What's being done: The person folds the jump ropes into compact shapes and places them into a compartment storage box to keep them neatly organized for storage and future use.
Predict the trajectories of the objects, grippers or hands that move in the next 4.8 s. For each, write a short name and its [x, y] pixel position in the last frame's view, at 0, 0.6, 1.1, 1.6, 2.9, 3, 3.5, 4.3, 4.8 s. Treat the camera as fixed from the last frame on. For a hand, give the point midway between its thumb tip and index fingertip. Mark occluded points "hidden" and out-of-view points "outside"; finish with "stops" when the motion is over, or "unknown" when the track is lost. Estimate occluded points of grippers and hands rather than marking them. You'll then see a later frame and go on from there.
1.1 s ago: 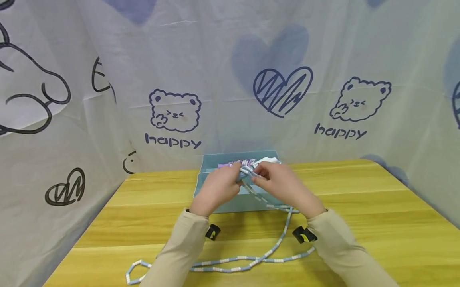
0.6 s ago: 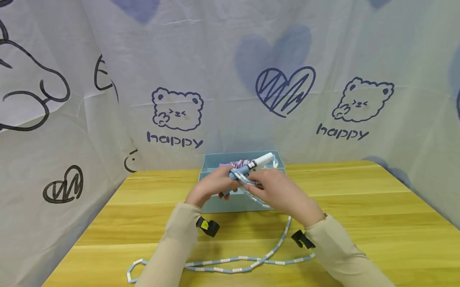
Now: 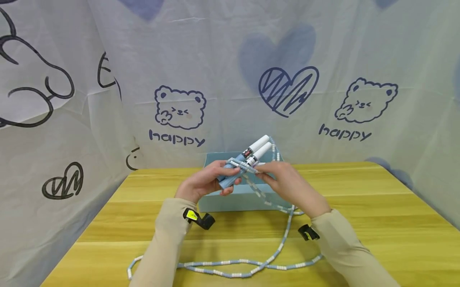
blue and white beaded jump rope: [246, 159] [246, 159] [249, 160] [234, 157] [254, 182] [254, 182] [250, 179] [244, 178] [230, 162]
left hand: [240, 169] [242, 167] [244, 169] [229, 166] [254, 185] [256, 184] [257, 188] [237, 182] [223, 171]
right hand: [252, 173] [252, 174] [249, 186] [251, 194] [258, 166] [257, 167] [252, 175] [294, 170] [347, 141]

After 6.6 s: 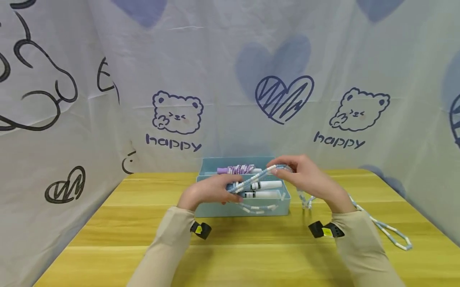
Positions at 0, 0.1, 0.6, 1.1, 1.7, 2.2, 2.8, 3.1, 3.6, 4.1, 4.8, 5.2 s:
blue and white beaded jump rope: [250, 189] [251, 190] [255, 182] [252, 176] [241, 163] [244, 168] [249, 184] [245, 184] [245, 181] [249, 188] [252, 188] [252, 182]
left hand: [241, 194] [243, 194] [247, 184] [248, 175] [237, 164] [241, 171] [249, 179] [250, 180] [254, 179] [245, 187] [249, 184] [249, 179]
right hand: [266, 170] [267, 164] [278, 157] [280, 166] [271, 194] [250, 202] [250, 176] [249, 175] [251, 174] [272, 168] [297, 161] [293, 180]

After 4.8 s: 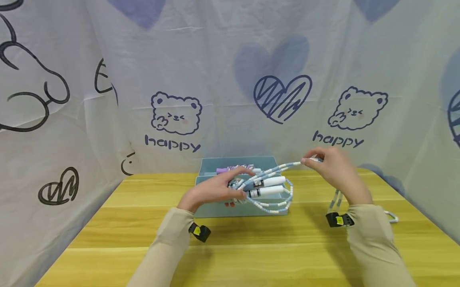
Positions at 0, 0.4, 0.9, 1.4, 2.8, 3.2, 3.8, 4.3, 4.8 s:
blue and white beaded jump rope: [252, 188] [252, 181] [246, 171] [248, 172] [252, 186] [251, 193] [253, 191] [245, 174] [244, 174]
left hand: [249, 183] [249, 178] [242, 172] [245, 171] [251, 181] [250, 186] [253, 184] [245, 172] [246, 171]
right hand: [297, 160] [293, 179] [280, 194] [254, 210] [260, 173] [291, 158] [291, 166] [281, 187] [257, 203]

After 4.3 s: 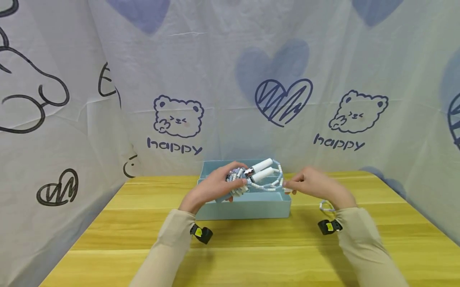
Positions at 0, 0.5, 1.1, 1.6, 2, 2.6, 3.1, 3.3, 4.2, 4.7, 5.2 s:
blue and white beaded jump rope: [247, 176] [246, 176] [246, 193] [248, 190] [251, 192] [252, 190] [255, 190] [255, 187] [247, 175] [258, 187] [269, 195]
left hand: [246, 174] [247, 173] [250, 184] [253, 182] [252, 190] [253, 187] [258, 184] [257, 183] [249, 175] [257, 186] [267, 187]
right hand: [282, 189] [259, 205] [246, 186] [252, 181] [271, 172] [296, 156] [291, 171] [287, 181] [260, 199] [261, 177] [275, 171]

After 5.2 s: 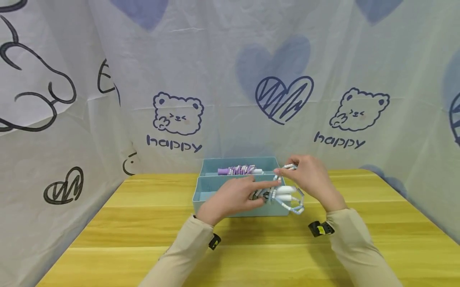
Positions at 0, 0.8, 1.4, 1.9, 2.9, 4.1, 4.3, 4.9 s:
blue and white beaded jump rope: [270, 195] [260, 174] [249, 169] [256, 175] [259, 161] [229, 162] [221, 160] [232, 158]
left hand: [267, 187] [258, 167] [244, 157] [252, 160] [253, 163] [228, 153] [219, 149] [227, 151]
right hand: [275, 170] [283, 164] [277, 153] [278, 162] [270, 152] [254, 169] [245, 172] [233, 183]

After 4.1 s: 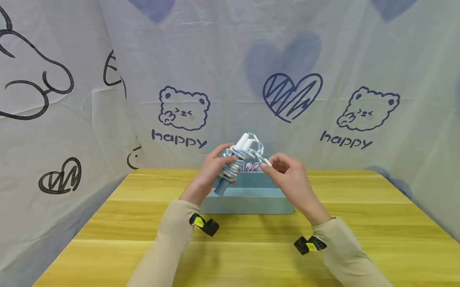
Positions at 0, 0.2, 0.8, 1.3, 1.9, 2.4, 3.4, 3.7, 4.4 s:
blue and white beaded jump rope: [236, 159] [228, 157] [239, 155] [244, 153] [247, 162] [240, 183] [259, 209] [238, 177] hidden
left hand: [234, 150] [226, 145] [233, 148] [236, 148] [240, 161] [235, 180] [253, 203] [233, 178] unknown
right hand: [261, 167] [252, 170] [239, 180] [243, 175] [238, 182] [272, 157] [268, 169] [268, 168] unknown

